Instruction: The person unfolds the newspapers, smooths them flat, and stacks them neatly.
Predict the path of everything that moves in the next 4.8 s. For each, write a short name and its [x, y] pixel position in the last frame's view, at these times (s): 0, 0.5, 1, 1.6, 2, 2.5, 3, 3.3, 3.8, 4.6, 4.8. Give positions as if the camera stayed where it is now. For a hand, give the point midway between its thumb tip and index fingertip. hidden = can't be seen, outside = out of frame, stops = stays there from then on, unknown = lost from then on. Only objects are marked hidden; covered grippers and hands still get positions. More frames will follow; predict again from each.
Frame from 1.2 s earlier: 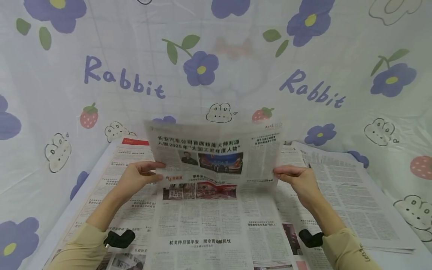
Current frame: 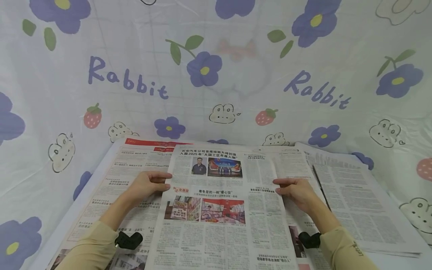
large newspaper with color photos: [223, 218] [223, 215] [223, 211] stops
left hand: [179, 177] [179, 177] [181, 174] [180, 170] [218, 205] [264, 242] [264, 240] [266, 235] [258, 225] [255, 227] [258, 232]
right hand: [272, 180] [272, 182] [271, 181] [273, 185] [279, 209] [284, 215] [282, 216] [278, 216] [264, 224] [266, 220] [267, 221]

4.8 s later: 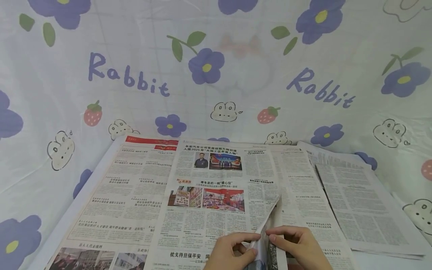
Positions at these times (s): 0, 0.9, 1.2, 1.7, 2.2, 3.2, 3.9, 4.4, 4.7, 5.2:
large newspaper with color photos: [221, 209] [222, 209] [222, 209] [223, 209] [229, 206] [224, 210] [208, 208] [199, 207] [193, 206] [188, 206]
left hand: [259, 232] [254, 228] [252, 226] [250, 224] [239, 211] [200, 202] [173, 199] [158, 197] [148, 195] [139, 192]
right hand: [268, 221] [269, 223] [269, 223] [272, 222] [281, 218] [292, 219] [296, 220] [300, 222] stops

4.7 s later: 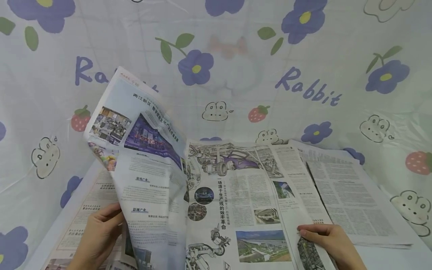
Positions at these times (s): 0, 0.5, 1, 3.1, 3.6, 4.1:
large newspaper with color photos: [189, 208] [185, 208] [181, 206] [202, 208] stops
left hand: [142, 199] [133, 197] [113, 195] [78, 229] [85, 218] [84, 219]
right hand: [294, 220] [296, 219] [296, 218] [328, 239] unknown

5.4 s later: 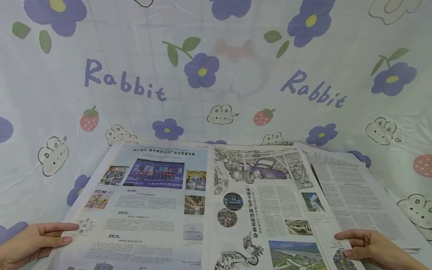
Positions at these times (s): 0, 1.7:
left hand: [92, 224] [102, 223]
right hand: [332, 233] [359, 241]

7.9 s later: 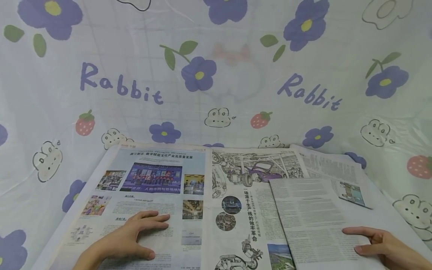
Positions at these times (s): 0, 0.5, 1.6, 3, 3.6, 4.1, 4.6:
small folded text newspaper: [324, 227] [275, 228] [216, 230] [209, 230] [209, 231] [211, 231] [219, 231]
left hand: [172, 228] [172, 229] [173, 229] [228, 223] [232, 221] [231, 224] [227, 217]
right hand: [340, 228] [296, 234] [240, 235] [248, 219] [241, 222] [239, 226] [249, 223]

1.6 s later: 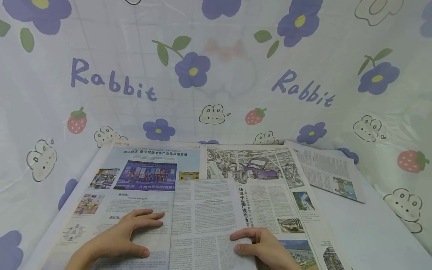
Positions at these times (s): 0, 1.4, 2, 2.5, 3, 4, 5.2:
small folded text newspaper: [211, 227] [204, 227] [204, 228] [206, 228] [214, 227] [217, 226] [226, 222]
left hand: [168, 227] [223, 219] [227, 218] [225, 220] [221, 214] [227, 230] [198, 210]
right hand: [235, 231] [242, 216] [236, 218] [233, 223] [244, 220] [239, 235] [266, 221]

